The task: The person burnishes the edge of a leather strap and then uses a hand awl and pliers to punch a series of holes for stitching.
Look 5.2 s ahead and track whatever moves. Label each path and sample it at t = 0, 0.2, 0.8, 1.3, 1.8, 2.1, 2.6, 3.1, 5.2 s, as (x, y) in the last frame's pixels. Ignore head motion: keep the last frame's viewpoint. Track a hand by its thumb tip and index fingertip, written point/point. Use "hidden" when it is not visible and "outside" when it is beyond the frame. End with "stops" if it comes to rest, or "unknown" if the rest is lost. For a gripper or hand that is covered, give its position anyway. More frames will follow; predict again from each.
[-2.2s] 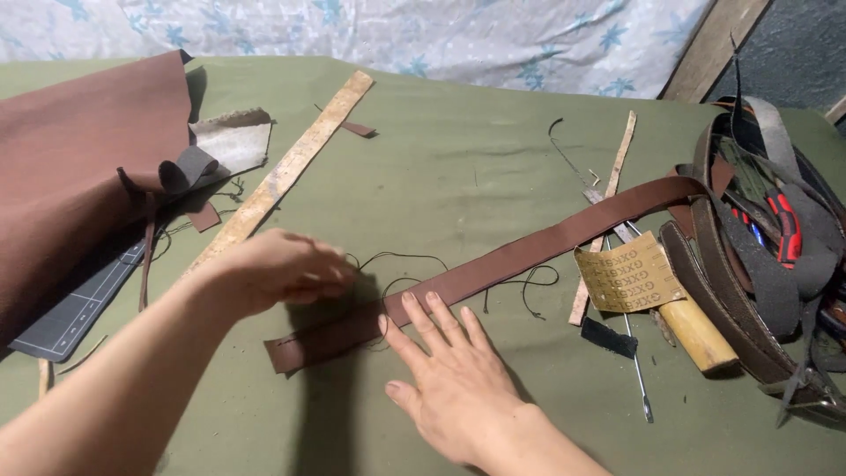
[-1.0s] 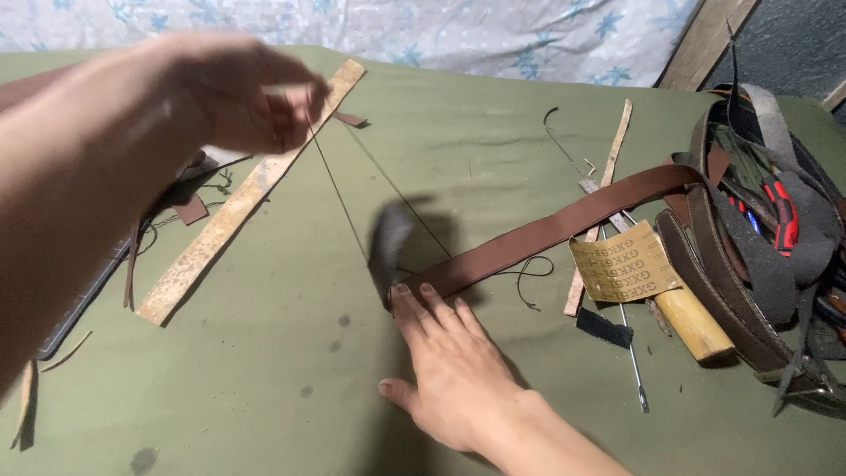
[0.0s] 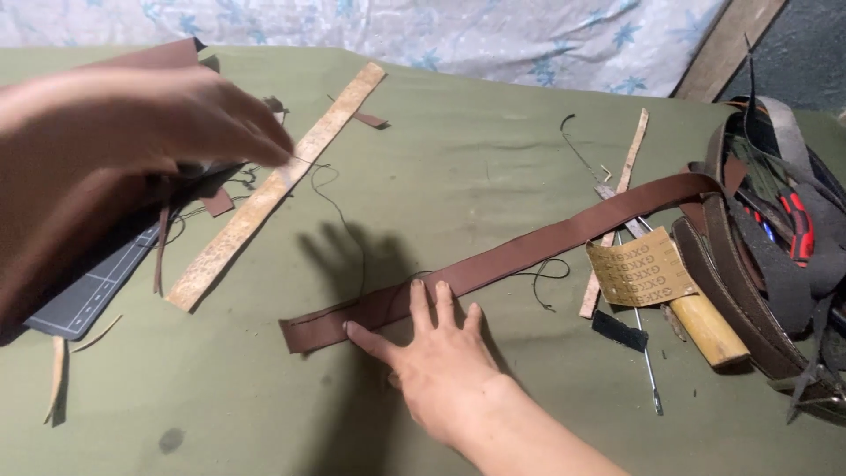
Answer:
brown leather strap: (509, 258) (509, 258) (508, 257) (515, 255) (515, 256) (544, 241) (512, 258) stops
black thread: (341, 218) (341, 218) (341, 218) (387, 332) (388, 303) (400, 255) (464, 190) (479, 219) (479, 219)
left hand: (285, 164)/(291, 162) (331, 277)/(322, 274) (339, 333)/(334, 322) (343, 347)/(333, 327) (349, 351)/(333, 328) (347, 352)/(334, 327) (349, 348)/(326, 324) (350, 349)/(329, 324) (382, 324)/(379, 308)
right hand: (407, 385)/(353, 324) (401, 375)/(359, 318) (393, 331)/(399, 326) (408, 304)/(410, 301) (414, 274)/(415, 292) (423, 232)/(423, 242) (531, 126)/(523, 124) (632, 93)/(626, 24) (791, 287)/(783, 292)

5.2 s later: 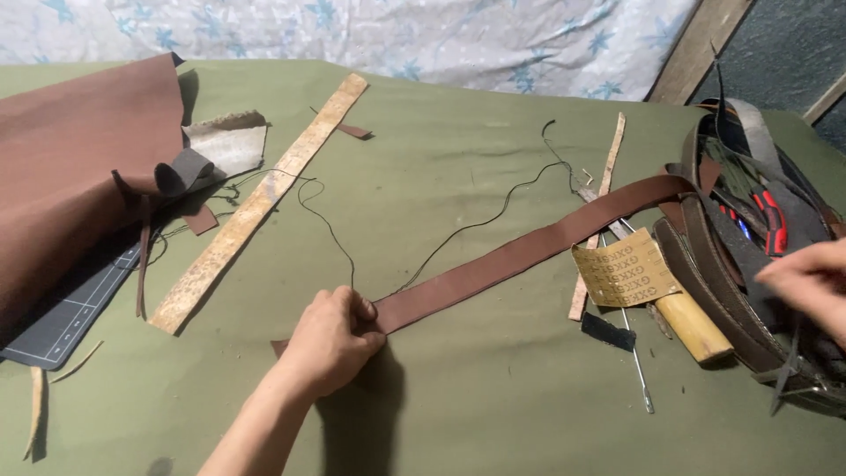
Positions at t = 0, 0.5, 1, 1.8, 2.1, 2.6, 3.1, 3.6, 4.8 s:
brown leather strap: (500, 263) (507, 265) (510, 261) (504, 264) (506, 262) (503, 259) (460, 281) (532, 246) (455, 284)
wooden-handled awl: hidden hidden hidden hidden (702, 220) (647, 155) (421, 261) (406, 272) (430, 261)
knife with thick wooden handle: (691, 325) (693, 316) (699, 260) (673, 313) stops
left hand: (373, 338)/(369, 321) (378, 337)/(377, 324) (378, 337)/(375, 321) (377, 334)/(376, 320) (377, 332)/(378, 321) (376, 333)/(373, 317) (352, 333)/(336, 297) (345, 338)/(340, 311) (371, 318)/(362, 316)
right hand: (767, 280)/(760, 285) (701, 338)/(738, 323) (726, 301)/(768, 279) (710, 281)/(695, 270) (735, 227)/(730, 234) (703, 131)/(672, 126) (428, 233)/(440, 257) (412, 249)/(416, 273) (433, 231)/(436, 254)

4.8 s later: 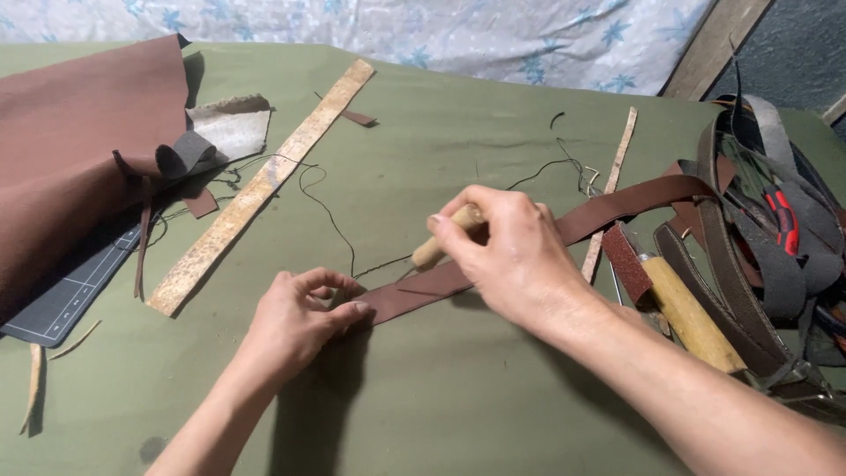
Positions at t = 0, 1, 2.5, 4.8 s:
brown leather strap: (456, 276) (544, 237) (478, 269) (478, 269)
wooden-handled awl: (431, 251) (410, 257) hidden (389, 221)
left hand: (370, 307)/(361, 305) (370, 307)/(360, 300) (401, 244)/(390, 203) (394, 233)/(397, 229)
right hand: (435, 221)/(437, 244) (405, 230)/(414, 255) (384, 216)/(412, 229) unknown

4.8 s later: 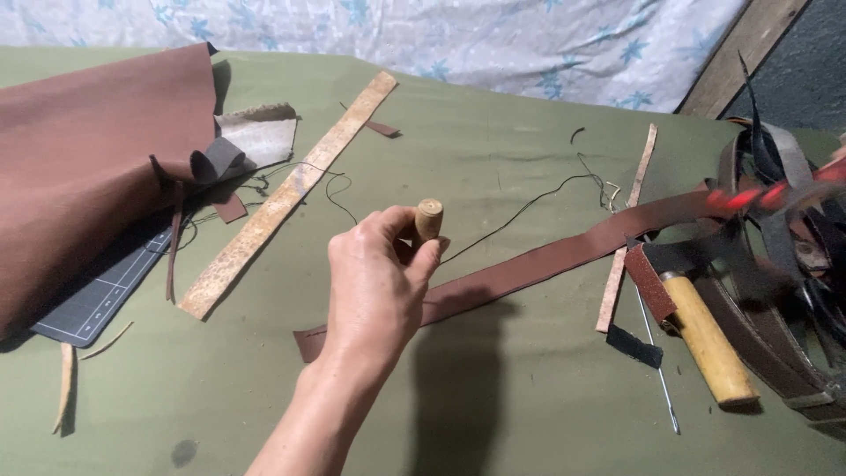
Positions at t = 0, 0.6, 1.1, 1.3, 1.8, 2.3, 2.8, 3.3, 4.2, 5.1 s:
red and black pliers: hidden (604, 259) (597, 270) (606, 272) (729, 101) (506, 195) (463, 211) (458, 188) (473, 150) (448, 208)
left hand: (432, 244)/(435, 240) (429, 241)/(426, 247) (429, 240)/(430, 244) (435, 241)/(431, 244) (435, 243)/(431, 248) (434, 241)/(428, 239) (432, 243)/(425, 258) (428, 248)/(427, 250) (424, 250)/(424, 255) (430, 248)/(422, 266)

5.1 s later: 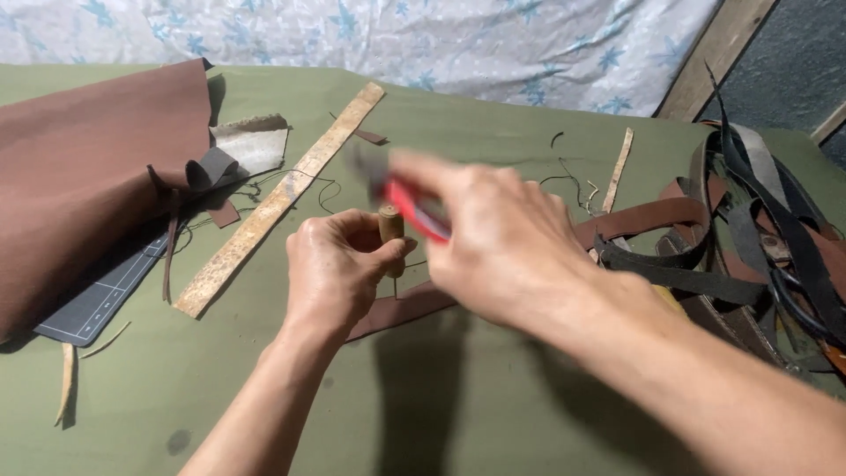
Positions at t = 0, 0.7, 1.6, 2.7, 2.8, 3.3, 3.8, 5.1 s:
brown leather strap: (426, 300) (426, 300) (426, 300) (508, 264) (509, 264) (508, 263) (503, 263) (500, 264)
wooden-handled awl: (393, 238) (388, 223) (420, 243) (436, 332) (432, 330) (444, 316) (424, 320) (419, 320)
red and black pliers: (407, 201) (487, 207) hidden (567, 330) stops
left hand: (403, 243)/(395, 260) (403, 219)/(395, 229) (429, 244)/(418, 254) (383, 300)/(393, 292) (384, 300)/(395, 289) (382, 298)/(398, 289) (381, 300)/(394, 293) (381, 301)/(400, 289)
right hand: (464, 249)/(398, 163) (516, 261)/(480, 180) (422, 257)/(448, 200) (438, 345)/(436, 371) (432, 331)/(440, 364) (451, 306)/(416, 334) (423, 311)/(415, 349) (420, 308)/(420, 338)

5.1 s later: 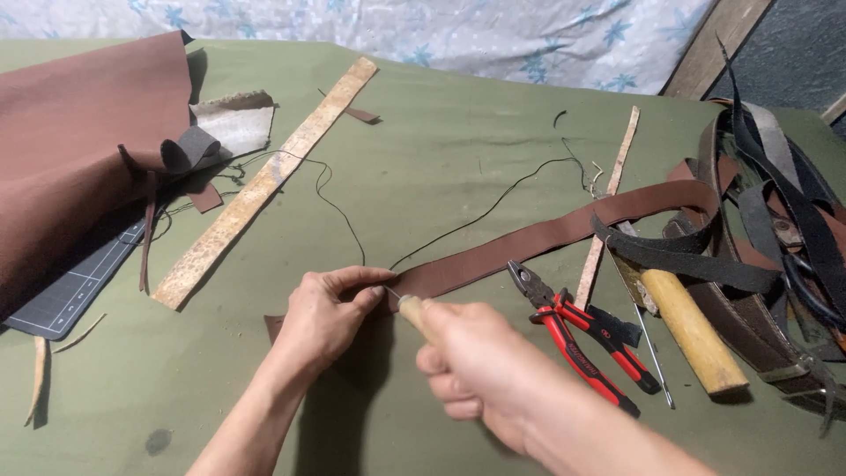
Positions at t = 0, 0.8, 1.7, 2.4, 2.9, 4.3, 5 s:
brown leather strap: (500, 253) (500, 253) (505, 252) (504, 252) (505, 251) (484, 258) (472, 263)
wooden-handled awl: (414, 312) (413, 312) (424, 320) (411, 321) (423, 322) (457, 342) (455, 346)
left hand: (374, 292)/(394, 279) (373, 293)/(391, 280) (373, 294)/(392, 282) (373, 295)/(391, 284) (376, 290)/(389, 278) (302, 311)/(298, 274) (286, 304)/(291, 303)
right hand: (415, 300)/(416, 332) (413, 314)/(422, 334) (430, 313)/(418, 319) (411, 324)/(421, 339) (435, 315)/(413, 322) (464, 357)/(449, 335) (465, 356)/(446, 336)

